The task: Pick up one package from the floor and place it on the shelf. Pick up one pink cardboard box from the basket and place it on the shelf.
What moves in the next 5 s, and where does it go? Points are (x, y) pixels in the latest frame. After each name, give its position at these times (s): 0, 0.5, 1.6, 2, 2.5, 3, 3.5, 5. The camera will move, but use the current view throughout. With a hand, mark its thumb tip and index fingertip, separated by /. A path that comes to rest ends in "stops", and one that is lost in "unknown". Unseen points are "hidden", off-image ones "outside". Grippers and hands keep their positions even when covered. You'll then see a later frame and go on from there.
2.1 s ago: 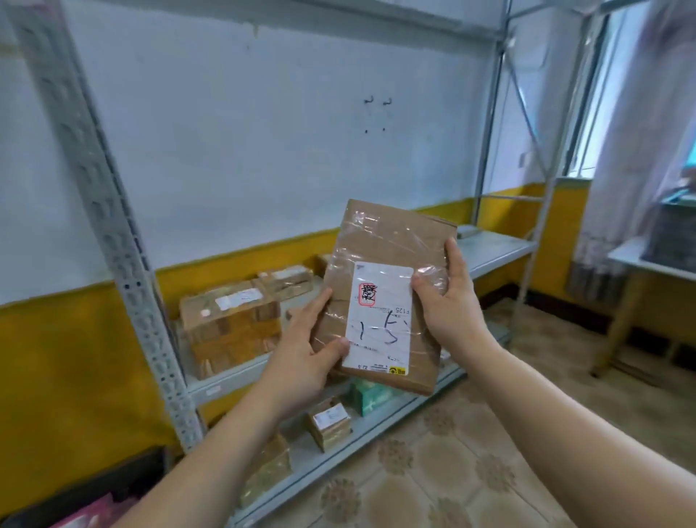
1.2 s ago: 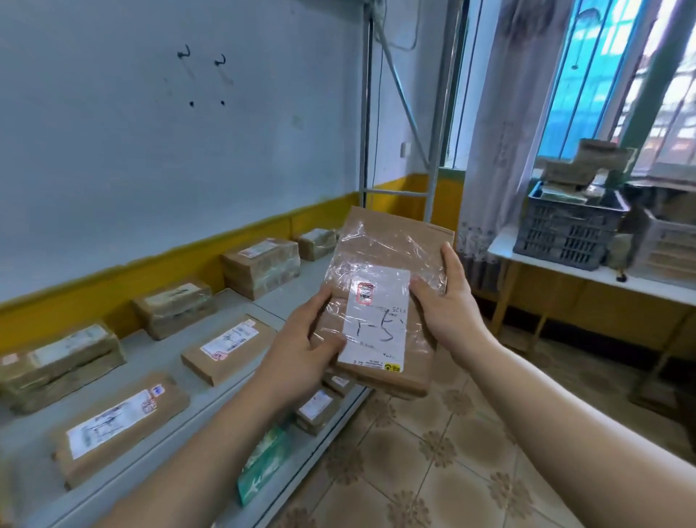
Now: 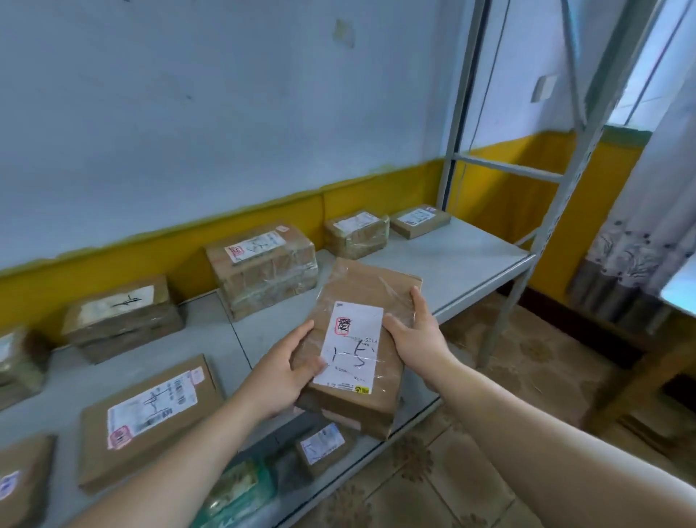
brown taped package with white label: (359, 343) (326, 312) (319, 303) (325, 300) (329, 313) hidden hidden hidden
left hand: (326, 354)/(313, 316) (280, 313)/(271, 297) (295, 329)/(271, 309) (300, 326)/(271, 308) (161, 368)/(122, 328) unknown
right hand: (384, 310)/(414, 284) (350, 301)/(364, 284) (316, 298)/(320, 273) (315, 290)/(318, 268) (178, 283)/(183, 249) unknown

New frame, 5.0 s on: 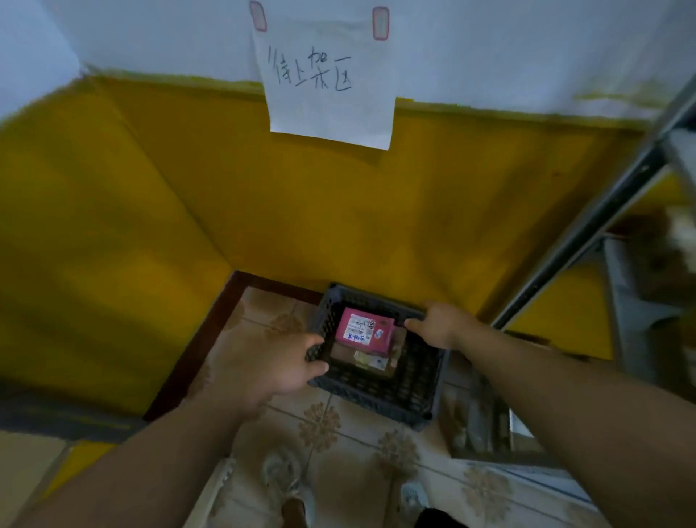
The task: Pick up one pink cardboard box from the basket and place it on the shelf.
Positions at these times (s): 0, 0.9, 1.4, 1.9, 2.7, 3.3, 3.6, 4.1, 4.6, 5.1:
pink cardboard box: (364, 331) (364, 331) (367, 332) (366, 340) (365, 351) (350, 334) (351, 338) (353, 317) (339, 248) (408, 339)
left hand: (327, 362)/(322, 333) (342, 338)/(340, 327) (346, 333)/(342, 317) (349, 336)/(343, 316) (356, 348)/(355, 345) (344, 343)/(342, 332) (343, 348)/(344, 337) (343, 320)/(341, 312) (316, 262)/(307, 244) (342, 369)/(326, 278)
right hand: (401, 319)/(418, 309) (384, 331)/(394, 329) (382, 322)/(393, 314) (380, 338)/(390, 337) (378, 334)/(385, 332) (379, 329)/(383, 333) (377, 338)/(384, 343) (372, 313)/(378, 319) (344, 275)/(372, 266) (399, 467)/(478, 401)

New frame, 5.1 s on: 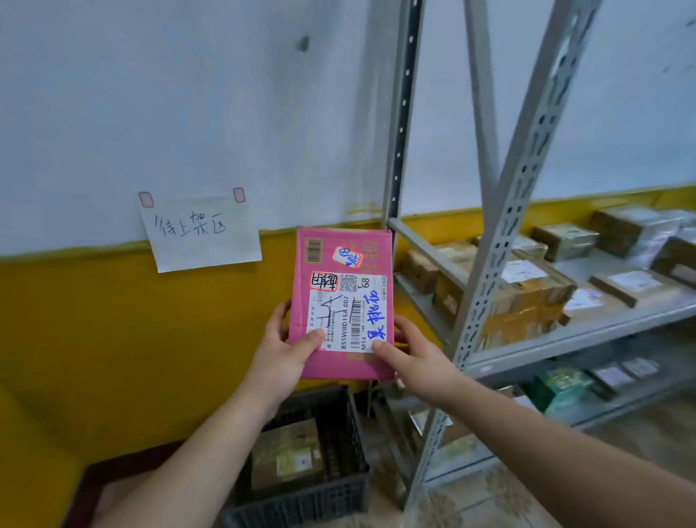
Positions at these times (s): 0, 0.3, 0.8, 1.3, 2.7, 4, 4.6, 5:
pink cardboard box: (343, 303) (501, 342) outside outside outside outside outside (695, 269)
left hand: (322, 326)/(293, 296) (526, 396)/(479, 350) outside outside outside outside outside outside
right hand: (366, 339)/(379, 315) (619, 432)/(607, 377) outside outside outside outside outside outside

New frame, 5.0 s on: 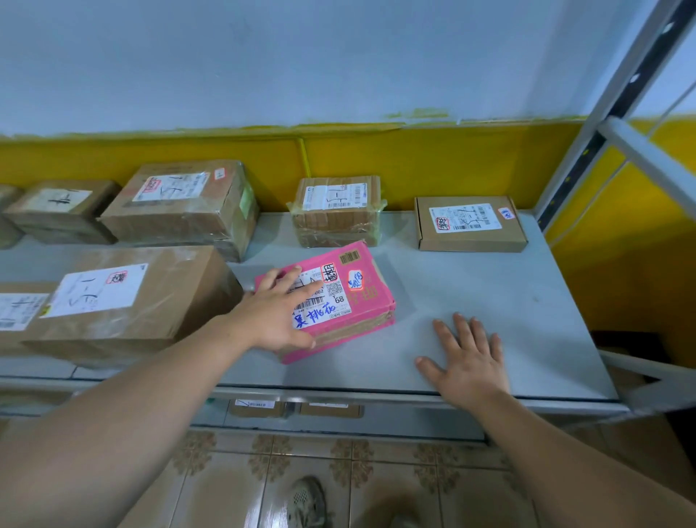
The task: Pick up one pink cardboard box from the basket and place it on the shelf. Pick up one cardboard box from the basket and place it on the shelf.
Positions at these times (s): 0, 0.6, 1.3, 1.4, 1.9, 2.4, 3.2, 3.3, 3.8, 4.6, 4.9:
pink cardboard box: (325, 300) (329, 319) (328, 317) (332, 320) (332, 320) hidden hidden hidden hidden hidden hidden
left hand: (316, 342)/(318, 276) (341, 341)/(335, 280) (314, 328)/(310, 273) (290, 323)/(285, 264) outside outside outside outside outside outside outside
right hand: (420, 355)/(437, 316) (426, 354)/(441, 317) (434, 334)/(451, 305) (424, 301)/(442, 269) outside outside outside outside outside outside outside

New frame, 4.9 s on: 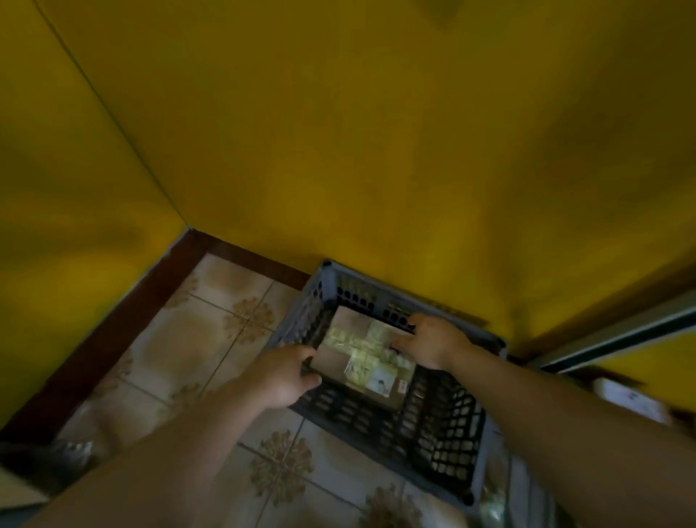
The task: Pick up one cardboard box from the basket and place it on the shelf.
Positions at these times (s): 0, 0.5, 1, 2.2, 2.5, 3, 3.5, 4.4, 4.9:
cardboard box with yellow tape: (365, 356) (369, 356) (368, 358) (318, 389) hidden hidden hidden hidden hidden
left hand: (323, 372)/(320, 350) (337, 358)/(335, 333) (334, 372)/(329, 339) unknown
right hand: (391, 334)/(408, 319) (401, 354)/(415, 341) (393, 349)/(415, 332) (683, 324)/outside unknown

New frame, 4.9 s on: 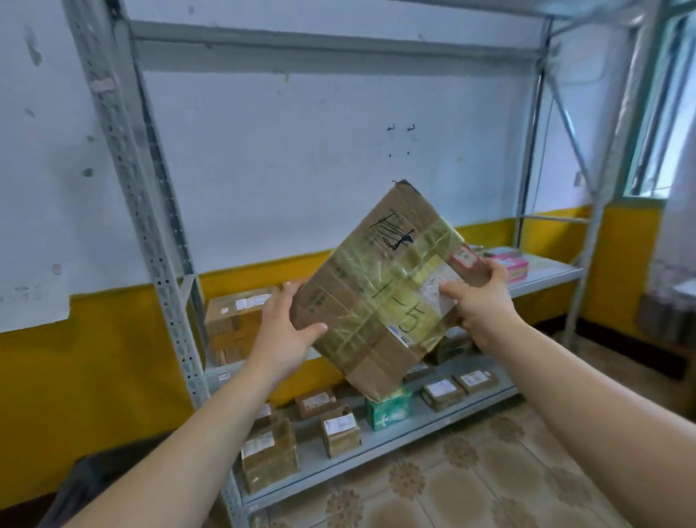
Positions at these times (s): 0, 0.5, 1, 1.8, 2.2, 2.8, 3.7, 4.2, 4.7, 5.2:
cardboard box with yellow tape: (389, 290) (494, 281) (509, 257) (627, 250) (603, 234) (587, 221) (560, 240) (560, 254) (560, 256) (554, 255)
left hand: (328, 316)/(303, 276) (447, 310)/(434, 264) (472, 275)/(455, 240) (590, 258)/(583, 235) (578, 238)/(569, 222) (569, 227)/(557, 214) (553, 241)/(535, 235) (557, 255)/(536, 251) (555, 257)/(537, 254) (566, 260)/(540, 254)
right hand: (437, 284)/(476, 257) (532, 271)/(584, 246) (541, 250)/(587, 231) (656, 240)/(693, 220) (628, 228)/(650, 209) (604, 214)/(621, 200) (567, 231)/(570, 224) (561, 245)/(556, 241) (558, 254)/(546, 246) (544, 249)/(536, 245)

